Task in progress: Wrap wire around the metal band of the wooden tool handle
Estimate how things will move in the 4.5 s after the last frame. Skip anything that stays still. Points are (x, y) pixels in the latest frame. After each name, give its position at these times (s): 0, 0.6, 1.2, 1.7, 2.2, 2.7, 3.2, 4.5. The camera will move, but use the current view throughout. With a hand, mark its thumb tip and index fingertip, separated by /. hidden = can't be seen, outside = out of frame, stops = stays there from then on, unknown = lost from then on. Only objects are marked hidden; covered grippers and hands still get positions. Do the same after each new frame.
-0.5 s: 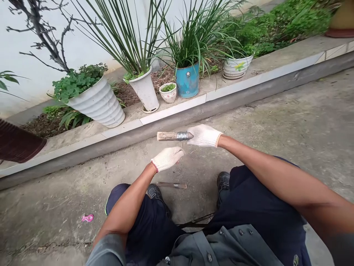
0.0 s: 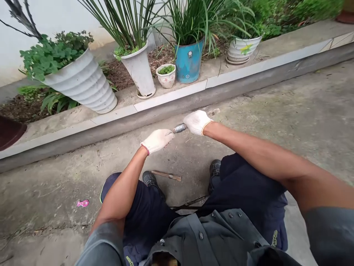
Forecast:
wooden handle with thick silver wire coil: (189, 124) (188, 138) (183, 127) (196, 136) (192, 115) (194, 143) (191, 118) (199, 118)
left hand: (174, 135)/(169, 142) (176, 140)/(173, 144) (178, 139)/(176, 146) (175, 138)/(172, 145) (179, 139)/(177, 147) (175, 139)/(172, 145) (179, 139)/(177, 147) (178, 139)/(177, 145)
right hand: (189, 126)/(190, 125) (189, 144)/(193, 142) (183, 134)/(188, 133) (201, 139)/(199, 139) (194, 119)/(195, 118) (202, 145)/(200, 145) (194, 123)/(193, 122) (198, 122)/(196, 122)

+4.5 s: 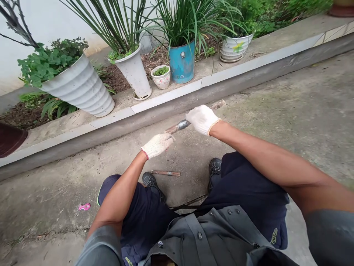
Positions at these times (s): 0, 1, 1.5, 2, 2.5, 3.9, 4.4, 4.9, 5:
wooden handle with thick silver wire coil: (194, 118) (182, 132) (196, 167) (188, 145) hidden (191, 145) (197, 185) (189, 147) (193, 148)
left hand: (174, 140)/(174, 145) (169, 147)/(173, 149) (169, 168)/(171, 171) (172, 166)/(171, 171) (168, 169)/(168, 174) (169, 171)/(173, 174) (173, 177)/(175, 179) (172, 170)/(175, 174) (172, 172)/(174, 176)
right hand: (193, 122)/(191, 122) (182, 138)/(184, 136) (202, 169)/(199, 166) (191, 155)/(191, 153) unknown

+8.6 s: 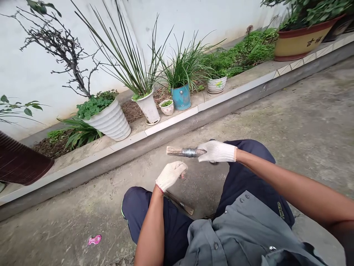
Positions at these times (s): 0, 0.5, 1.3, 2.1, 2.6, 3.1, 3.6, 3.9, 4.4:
wooden handle with thick silver wire coil: (195, 153) (212, 174) (211, 165) (196, 144) (190, 150) (182, 129) (192, 133) (191, 147) (192, 133)
left hand: (185, 166)/(184, 175) (186, 169)/(186, 176) (185, 169)/(185, 176) (182, 164)/(182, 172) (177, 149)/(174, 156) (172, 131)/(174, 136) (177, 140)/(176, 146) (179, 144)/(178, 149) (182, 145)/(183, 150)
right hand: (200, 160)/(202, 159) (223, 177)/(221, 174) (218, 170)/(216, 168) (200, 148)/(200, 147) (197, 152)/(199, 150) (184, 136)/(188, 134) (193, 135)/(193, 134) (197, 150)/(199, 147) (193, 136)/(195, 136)

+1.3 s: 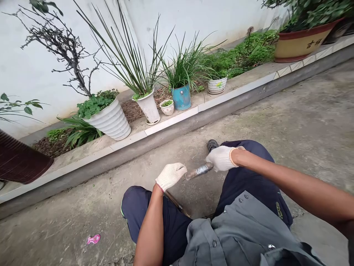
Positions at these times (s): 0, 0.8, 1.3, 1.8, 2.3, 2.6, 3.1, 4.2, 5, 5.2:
wooden handle with thick silver wire coil: (210, 166) (196, 144) (190, 150) (182, 129) (192, 133) (190, 147) (192, 133) (197, 136) (198, 132) (200, 150)
left hand: (185, 169)/(184, 176) (182, 164)/(182, 171) (177, 149)/(174, 156) (172, 131)/(174, 136) (177, 140)/(176, 146) (179, 144)/(178, 149) stops
right hand: (217, 170)/(216, 168) (200, 148)/(200, 147) (197, 152)/(199, 150) (184, 136)/(188, 134) (193, 135)/(193, 134) (196, 150)/(199, 147) (193, 136)/(195, 136) (198, 139)/(201, 139) (199, 135)/(207, 134) (203, 148)/(208, 145)

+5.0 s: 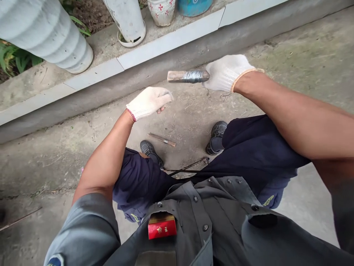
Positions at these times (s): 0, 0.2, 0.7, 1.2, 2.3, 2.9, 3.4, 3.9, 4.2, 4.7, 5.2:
wooden handle with thick silver wire coil: (204, 76) (197, 107) (201, 64) (198, 104) (199, 106) (197, 79) (199, 116) (201, 72) (200, 71) (198, 71) (201, 80)
left hand: (171, 100)/(171, 106) (170, 102)/(168, 109) (174, 96)/(175, 103) (171, 98)/(167, 108) (174, 104)/(166, 112) (178, 101)/(176, 109) (176, 109)/(171, 115) (179, 100)/(177, 109) (178, 106)/(176, 114) (183, 99)/(179, 109) (180, 108)/(177, 116)
right hand: (203, 83)/(217, 81) (202, 104)/(211, 101) (194, 82)/(208, 85) (202, 109)/(208, 104) (206, 110)/(206, 109) (193, 89)/(202, 88) (210, 121)/(211, 119) (196, 82)/(202, 84) unknown

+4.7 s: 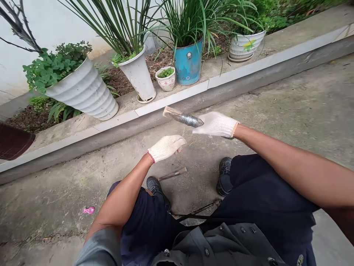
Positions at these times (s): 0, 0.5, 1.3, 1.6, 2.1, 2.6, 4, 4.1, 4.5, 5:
wooden handle with thick silver wire coil: (195, 122) (199, 127) (204, 135) (200, 132) (193, 125) (204, 136) (198, 139) (197, 132) (194, 124) (203, 121)
left hand: (185, 142)/(183, 149) (184, 148)/(182, 155) (184, 146)/(182, 153) (186, 155)/(183, 159) (186, 141)/(185, 147) (183, 145)/(181, 152) (187, 143)/(184, 147) (186, 137)/(185, 140) (182, 140)/(184, 133) (186, 140)/(185, 146)

